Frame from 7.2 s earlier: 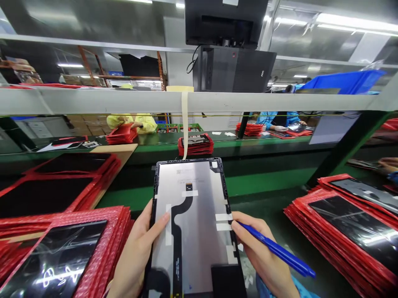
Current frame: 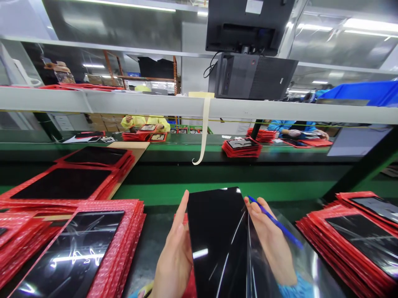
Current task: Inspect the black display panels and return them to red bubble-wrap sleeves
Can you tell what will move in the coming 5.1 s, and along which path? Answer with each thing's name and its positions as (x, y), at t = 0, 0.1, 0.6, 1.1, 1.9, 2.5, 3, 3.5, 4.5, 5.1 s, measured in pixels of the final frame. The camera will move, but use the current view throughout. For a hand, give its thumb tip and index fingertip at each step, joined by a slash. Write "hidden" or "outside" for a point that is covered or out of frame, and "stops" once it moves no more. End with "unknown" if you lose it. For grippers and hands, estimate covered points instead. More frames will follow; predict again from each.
blue pen: (275, 222) (280, 227) (278, 237) (253, 229) (251, 264) (248, 251) (247, 270) (247, 293) outside (315, 285)
black display panel: (221, 245) (221, 245) (231, 257) (213, 264) (209, 260) (175, 269) (44, 289) (67, 273) stops
black display panel: hidden hidden hidden hidden hidden (209, 265) (209, 265) (209, 265) (215, 272) (222, 259)
red bubble-wrap sleeve: (190, 284) (190, 284) (190, 284) (190, 284) (214, 256) (176, 267) (56, 288) (73, 273) stops
left hand: (182, 217)/(184, 194) (180, 221)/(185, 197) (208, 236)/(177, 199) (188, 230)/(183, 218) (173, 255)/(171, 256) (160, 241)/(157, 224) (50, 237)/(57, 232) (156, 253)/(161, 242) (202, 264)/(199, 245) (199, 238)/(192, 212)
right hand: (254, 207)/(258, 199) (254, 211)/(261, 200) (248, 218)/(260, 200) (240, 216)/(239, 214) (232, 242)/(228, 240) (234, 247)/(229, 237) unknown

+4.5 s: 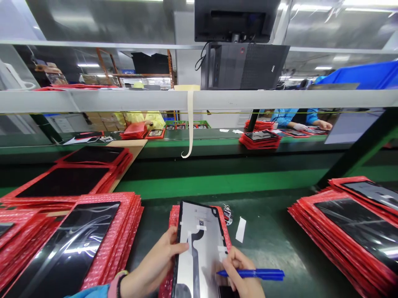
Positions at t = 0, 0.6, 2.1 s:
blue pen: (251, 274) (288, 259) (263, 234)
black display panel: (201, 252) (201, 238) (193, 207)
left hand: (190, 247)/(189, 231) (183, 222)/(179, 200) (178, 199)/(170, 185)
right hand: (222, 255)/(228, 271) (259, 220)/(245, 213) (226, 208)/(222, 215)

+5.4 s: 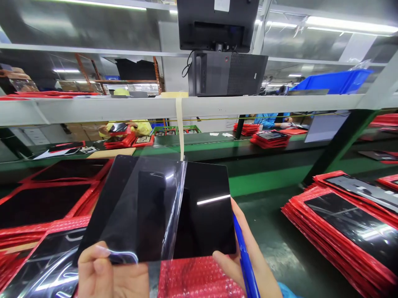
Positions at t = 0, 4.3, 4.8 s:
blue pen: (244, 257) (295, 242) (271, 225)
black display panel: (163, 210) (214, 247) (220, 239)
right hand: (216, 245)/(228, 199) (260, 232)/(275, 234) (248, 218)/(257, 212)

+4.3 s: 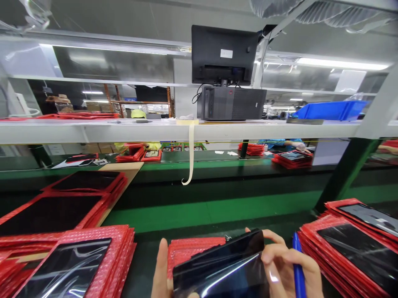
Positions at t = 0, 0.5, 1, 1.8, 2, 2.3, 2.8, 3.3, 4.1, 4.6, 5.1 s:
blue pen: (298, 267) (276, 249) (280, 253) (265, 238) (260, 243) (259, 251) (244, 246) (261, 287) (240, 289) (246, 284) outside
black display panel: (221, 272) (227, 265) (223, 268) (222, 275) (220, 280) (213, 291) outside (199, 297) (189, 295) outside outside
red bubble-wrap sleeve: (194, 252) (194, 252) (194, 252) (194, 252) (194, 252) (194, 252) (194, 252) (194, 252) (191, 292) outside outside
right hand: (266, 256)/(279, 257) (254, 241)/(263, 235) (251, 232)/(255, 221) (241, 224)/(245, 215) (232, 226)/(240, 214) (236, 229)/(237, 221) (231, 237)/(230, 236) (236, 256)/(232, 256) (223, 284)/(217, 280) (233, 277)/(224, 279) outside

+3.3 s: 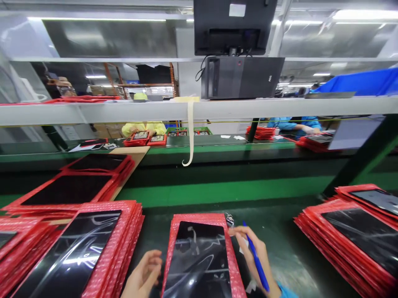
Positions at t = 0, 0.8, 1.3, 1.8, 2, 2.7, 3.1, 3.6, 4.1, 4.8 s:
blue pen: (256, 257) (236, 257) (241, 254) (238, 283) outside (254, 295) (288, 287) (304, 276) (273, 256) (264, 257)
black display panel: (198, 261) (186, 259) (51, 285) (48, 277) (62, 264) stops
black display panel: hidden hidden (191, 267) (191, 267) (191, 267) (198, 270) (197, 261) (193, 236) (187, 215) (186, 212)
red bubble-wrap sleeve: (201, 257) (189, 254) (53, 286) (65, 265) stops
left hand: (161, 262)/(160, 256) (175, 256)/(174, 240) (53, 243)/(65, 235) (95, 231)/(95, 222) (155, 258)/(155, 247) (187, 266)/(186, 245) (182, 246)/(177, 225) (172, 212)/(164, 194) (164, 202)/(154, 187) (162, 205)/(153, 194)
right hand: (234, 231)/(230, 230) (220, 252)/(214, 249) (229, 247)/(221, 248) (217, 274)/(220, 280) (215, 289)/outside (219, 281)/outside (250, 261)/(247, 267) (250, 227)/(235, 225) (233, 228)/(225, 221) (222, 231)/(216, 234)

